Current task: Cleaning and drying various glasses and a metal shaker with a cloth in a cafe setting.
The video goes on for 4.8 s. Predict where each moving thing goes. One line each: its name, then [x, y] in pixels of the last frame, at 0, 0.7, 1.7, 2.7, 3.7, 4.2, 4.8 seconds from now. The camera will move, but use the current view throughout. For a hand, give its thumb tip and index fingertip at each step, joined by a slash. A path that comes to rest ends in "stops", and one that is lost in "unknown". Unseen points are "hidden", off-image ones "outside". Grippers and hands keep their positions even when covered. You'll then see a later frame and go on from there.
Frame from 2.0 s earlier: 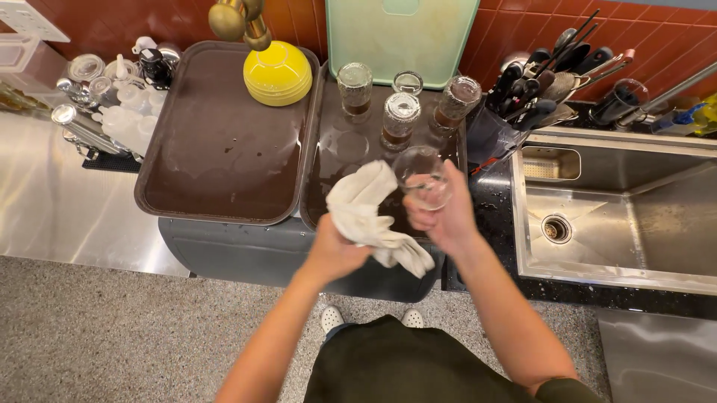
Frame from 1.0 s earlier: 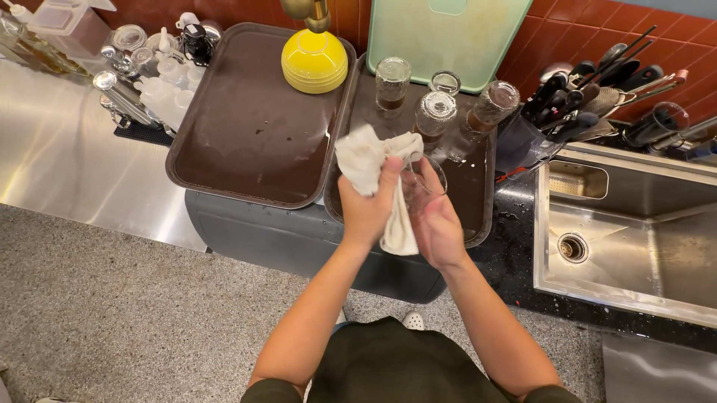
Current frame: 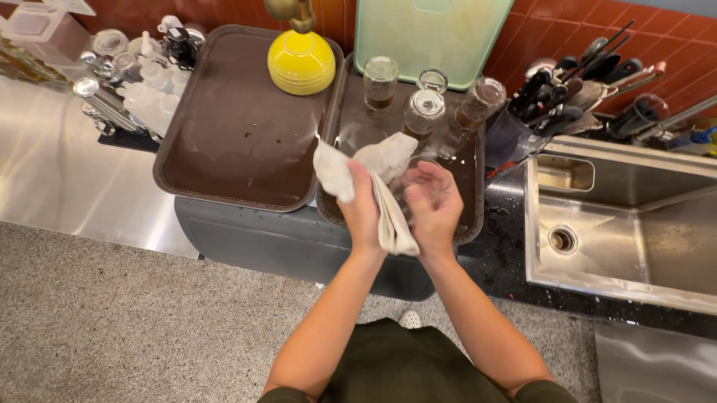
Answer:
white cloth: [370, 179] [326, 158] outside [338, 199] [351, 252] [428, 317] outside
short clear glass: [410, 188] [393, 165] outside hidden hidden hidden hidden
tall glass with brown band: [422, 114] [422, 114] [422, 114] [407, 114] [394, 265] [467, 337] outside
left hand: [354, 166]/[369, 162] [360, 137]/[331, 121] outside [311, 167]/[321, 161] [368, 279]/[357, 256] [437, 337]/[442, 312] outside
right hand: [412, 190]/[423, 167] [427, 141]/[389, 149] outside [387, 123]/[408, 85] [406, 265]/[425, 250] [470, 364]/[506, 331] outside

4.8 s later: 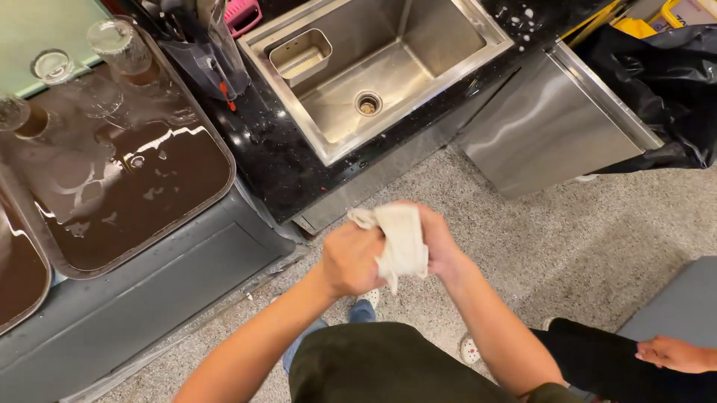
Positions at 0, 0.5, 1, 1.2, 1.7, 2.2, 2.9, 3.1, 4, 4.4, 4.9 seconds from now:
white cloth: [398, 241] [300, 227] [218, 311] [160, 246] [287, 230] [270, 223] [28, 305] outside outside outside outside
tall glass with brown band: [401, 233] [332, 220] [301, 261] [319, 213] [309, 217] [319, 209] [130, 231] outside hidden outside hidden
left hand: [393, 258]/[388, 237] [301, 224]/[290, 217] [205, 329]/[207, 311] [147, 283]/[178, 264] [313, 254]/[271, 203] [298, 242]/[282, 204] [22, 274]/outside outside unknown
right hand: [405, 206]/[387, 208] [351, 207]/[340, 200] [300, 234]/[278, 250] [324, 219]/[296, 218] [315, 227]/[319, 185] [324, 192]/[325, 165] [126, 171]/[96, 189] outside outside outside outside

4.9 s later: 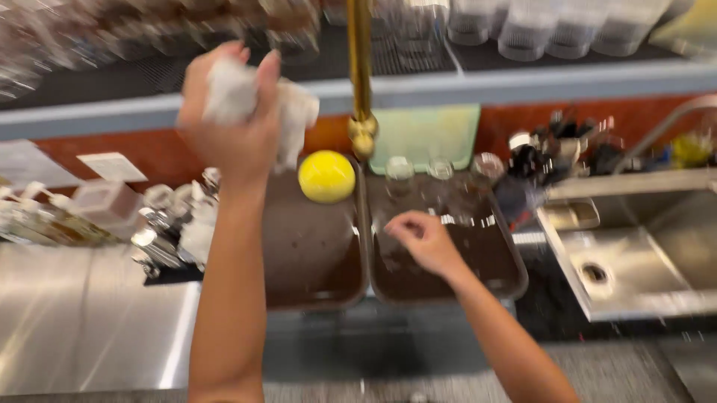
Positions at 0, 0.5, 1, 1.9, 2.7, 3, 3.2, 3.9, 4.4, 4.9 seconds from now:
white cloth: [258, 106] [386, 295] [332, 289] [187, 338] [150, 318] [198, 334] [215, 312] [235, 306] [205, 261] [174, 202]
tall glass with brown band: [399, 177] [399, 177] [387, 255] [214, 309] [267, 296] [208, 285] [214, 276] [241, 277] [237, 249] [196, 160]
left hand: [272, 58]/[239, 49] [350, 291]/[363, 281] [333, 301]/[315, 278] [208, 331]/[184, 325] [133, 340]/[144, 313] [199, 327]/[179, 285] [240, 301]/[194, 264] [255, 314]/[256, 272] [191, 248]/[208, 235] [208, 208]/[163, 142]
right hand: [393, 230]/[391, 229] [393, 193]/[405, 157] [396, 250]/[402, 227] [276, 281]/[262, 286] [283, 280]/[245, 305] [278, 270]/[245, 275] [256, 289]/[254, 273] [239, 275]/[254, 252] [272, 230]/[269, 222] [258, 140]/[237, 137]

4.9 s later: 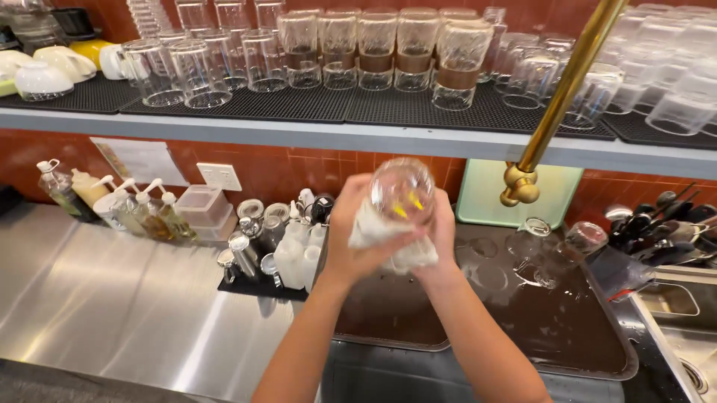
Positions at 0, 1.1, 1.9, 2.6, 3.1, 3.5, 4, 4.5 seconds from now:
white cloth: [387, 235] [402, 88] [426, 302] [532, 310] [598, 321] [620, 330] [499, 317] [358, 339]
tall glass with brown band: [401, 199] [414, 46] hidden hidden hidden hidden hidden hidden
tall glass with brown band: [580, 243] [580, 243] [580, 243] [601, 253] [626, 319] [645, 337] [522, 314] [383, 329]
left hand: [413, 246]/[394, 181] [428, 70]/[407, 70] [426, 280]/[420, 272] [526, 313]/[527, 294] [611, 311]/[599, 303] [644, 325]/[631, 319] [505, 295]/[498, 303] [372, 347]/[362, 336]
right hand: [430, 186]/[407, 180] [443, 91]/[478, 56] [552, 305]/[553, 301] [590, 248]/[625, 225] [651, 321]/[663, 315] [676, 343]/[667, 330] [534, 322]/[533, 296] [385, 308]/[361, 321]

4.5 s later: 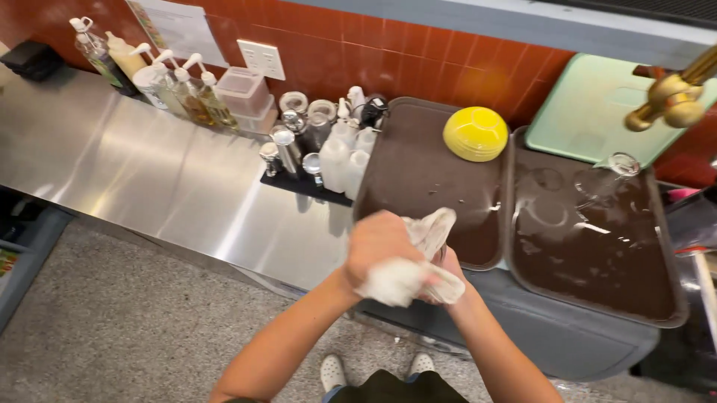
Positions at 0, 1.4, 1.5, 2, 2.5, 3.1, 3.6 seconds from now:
white cloth: [412, 266] [375, 247] [368, 245] [367, 186] [418, 77] outside outside
tall glass with brown band: [431, 255] [409, 235] [405, 243] [413, 220] outside outside outside
left hand: [428, 277]/[417, 264] [393, 266]/[404, 227] [386, 263]/[413, 238] [377, 160]/[377, 165] [467, 50]/outside outside outside
right hand: [432, 233]/[405, 243] [421, 218]/[422, 211] [430, 216]/[428, 210] [450, 186]/[437, 187] [502, 22]/[449, 10] outside outside

